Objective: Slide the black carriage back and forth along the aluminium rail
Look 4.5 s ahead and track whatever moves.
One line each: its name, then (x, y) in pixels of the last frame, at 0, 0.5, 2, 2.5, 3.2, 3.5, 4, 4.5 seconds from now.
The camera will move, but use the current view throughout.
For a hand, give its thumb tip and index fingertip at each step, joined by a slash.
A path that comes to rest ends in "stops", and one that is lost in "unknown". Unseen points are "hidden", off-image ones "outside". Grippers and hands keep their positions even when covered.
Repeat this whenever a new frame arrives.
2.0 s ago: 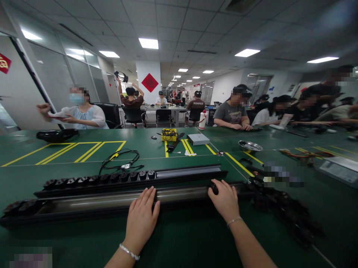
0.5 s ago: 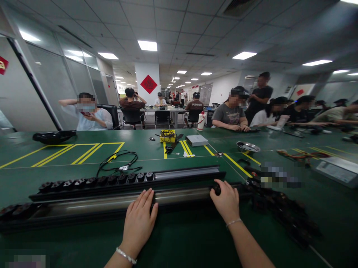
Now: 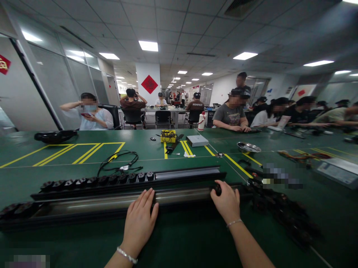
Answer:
left hand: (156, 205)/(154, 192) (158, 204)/(157, 191) (192, 202)/(187, 188) stops

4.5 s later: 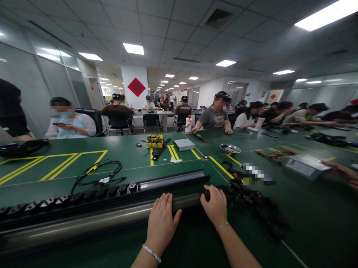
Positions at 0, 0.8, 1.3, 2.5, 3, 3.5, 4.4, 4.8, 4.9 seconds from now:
black carriage block: (206, 194) (207, 194) (206, 194) (211, 194) (212, 193) (212, 193) (216, 192) stops
right hand: (205, 195)/(205, 189) (205, 195)/(205, 189) (206, 195)/(205, 190) (209, 194)/(208, 188) (210, 194)/(211, 185) (211, 194)/(210, 186) (213, 193)/(214, 187) stops

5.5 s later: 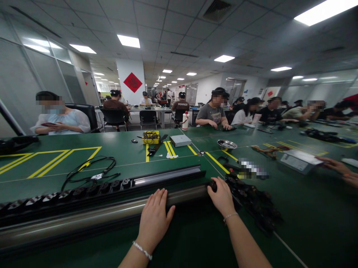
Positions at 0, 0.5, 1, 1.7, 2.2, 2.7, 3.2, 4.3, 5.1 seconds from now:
black carriage block: (214, 186) (214, 186) (217, 184) (220, 184) (222, 184) (225, 183) (227, 183) (221, 185) (221, 185)
left hand: (171, 206)/(167, 191) (171, 206)/(167, 191) (171, 206)/(167, 191) (171, 206)/(166, 191) (171, 206)/(167, 191) (172, 206)/(166, 192) (172, 206)/(167, 191) (163, 204)/(162, 191) outside
right hand: (210, 187)/(212, 179) (212, 186)/(212, 181) (215, 186)/(214, 178) (217, 185)/(217, 178) (219, 184)/(220, 178) (222, 184)/(223, 178) (225, 183)/(226, 177) (189, 192)/(186, 182) (186, 193)/(184, 185)

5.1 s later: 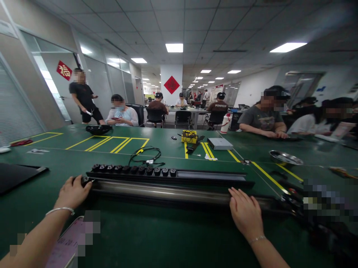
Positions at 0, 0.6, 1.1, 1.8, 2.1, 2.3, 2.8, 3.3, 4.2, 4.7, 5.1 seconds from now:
black carriage block: (85, 181) (85, 181) (85, 182) (84, 183) (87, 183) (87, 184) (89, 183) (90, 184) (93, 185) (96, 184) (97, 184)
left hand: (91, 180)/(82, 173) (91, 181)/(87, 178) (93, 183)/(89, 175) (98, 187)/(99, 179) (98, 186)/(102, 179) (98, 186)/(102, 180) (99, 187)/(104, 181) (101, 186)/(104, 182) (105, 188)/(106, 182) (105, 188)/(108, 183) (105, 188)/(109, 184)
right hand: (230, 198)/(227, 190) (162, 194)/(162, 189) (163, 195)/(164, 196) stops

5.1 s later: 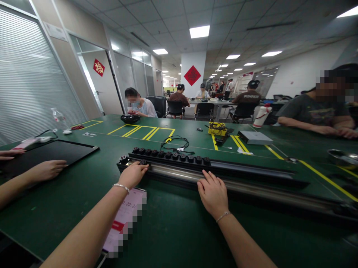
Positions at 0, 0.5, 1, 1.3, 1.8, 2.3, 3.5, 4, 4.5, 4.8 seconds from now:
black carriage block: (143, 163) (144, 164) (144, 164) (145, 164) (146, 165) (146, 165) (149, 165) (150, 166) stops
left hand: (147, 168)/(148, 166) (147, 171)/(148, 166) (148, 176)/(148, 165) (149, 177)/(149, 166) (150, 179)/(150, 166) (151, 180)/(151, 167) (153, 182)/(152, 167) (154, 187)/(152, 167) (154, 187)/(154, 168) (155, 187)/(155, 168)

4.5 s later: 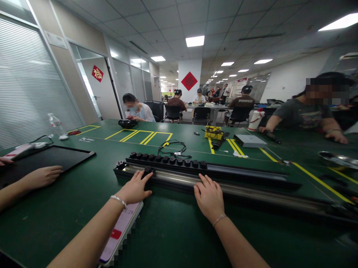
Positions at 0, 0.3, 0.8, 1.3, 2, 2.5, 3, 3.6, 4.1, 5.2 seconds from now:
black carriage block: (148, 170) (149, 171) (150, 172) (150, 172) (151, 172) (152, 172) (153, 172) (154, 172) (154, 173) (156, 173)
left hand: (150, 192)/(151, 173) (152, 192)/(152, 173) (153, 193)/(154, 174) (153, 193)/(154, 174) (156, 195)/(155, 175) (159, 194)/(155, 174) (160, 196)/(156, 175) (161, 197)/(157, 175) stops

